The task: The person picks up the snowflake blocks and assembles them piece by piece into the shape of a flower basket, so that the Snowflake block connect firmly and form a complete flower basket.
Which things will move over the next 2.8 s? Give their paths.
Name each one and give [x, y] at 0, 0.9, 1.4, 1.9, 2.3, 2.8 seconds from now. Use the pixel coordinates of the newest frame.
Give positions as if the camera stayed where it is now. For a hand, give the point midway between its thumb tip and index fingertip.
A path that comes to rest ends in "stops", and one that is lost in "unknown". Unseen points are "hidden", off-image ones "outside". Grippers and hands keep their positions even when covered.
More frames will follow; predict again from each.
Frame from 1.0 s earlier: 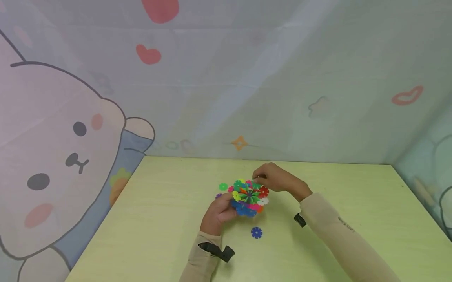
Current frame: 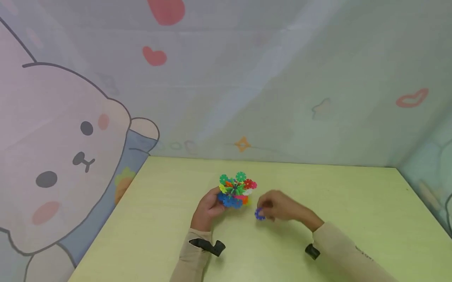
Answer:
multicolored snowflake block basket: [234, 191] [256, 204] [255, 204] [254, 204] [253, 204] [257, 202]
dark green snowflake block: [241, 177] [265, 191] [265, 192] [264, 193] [264, 193] [266, 188]
dark blue snowflake block: [260, 214] [255, 185] [255, 186] [255, 189] [255, 189] [256, 185]
left hand: [228, 181] [248, 192] stops
right hand: [255, 208] [250, 180] [249, 181] [250, 183] [249, 183] [262, 169]

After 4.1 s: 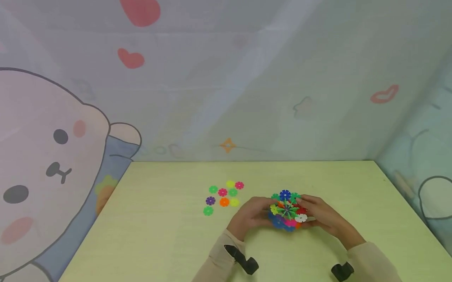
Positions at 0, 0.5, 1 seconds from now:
dark blue snowflake block: [285, 195] [288, 201] [291, 202]
right hand: [291, 195] [295, 199] [295, 205]

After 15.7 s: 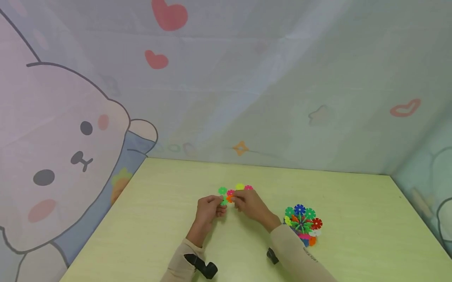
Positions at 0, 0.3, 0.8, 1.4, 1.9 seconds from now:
yellow snowflake block: hidden hidden hidden [247, 206] [238, 197]
right hand: [231, 198] [230, 198] [231, 196] [244, 201] [235, 191]

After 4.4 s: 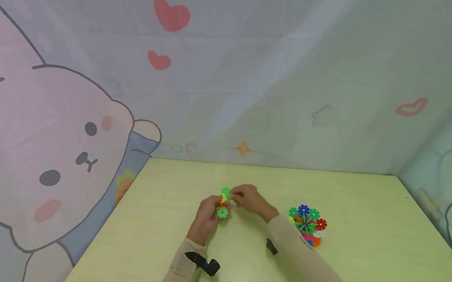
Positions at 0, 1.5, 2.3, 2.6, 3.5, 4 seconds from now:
light green snowflake block: [222, 212] [220, 214] [218, 215] [218, 215] [222, 222] hidden
orange snowflake block: [222, 204] [222, 206] [220, 207] [220, 207] [221, 213] hidden

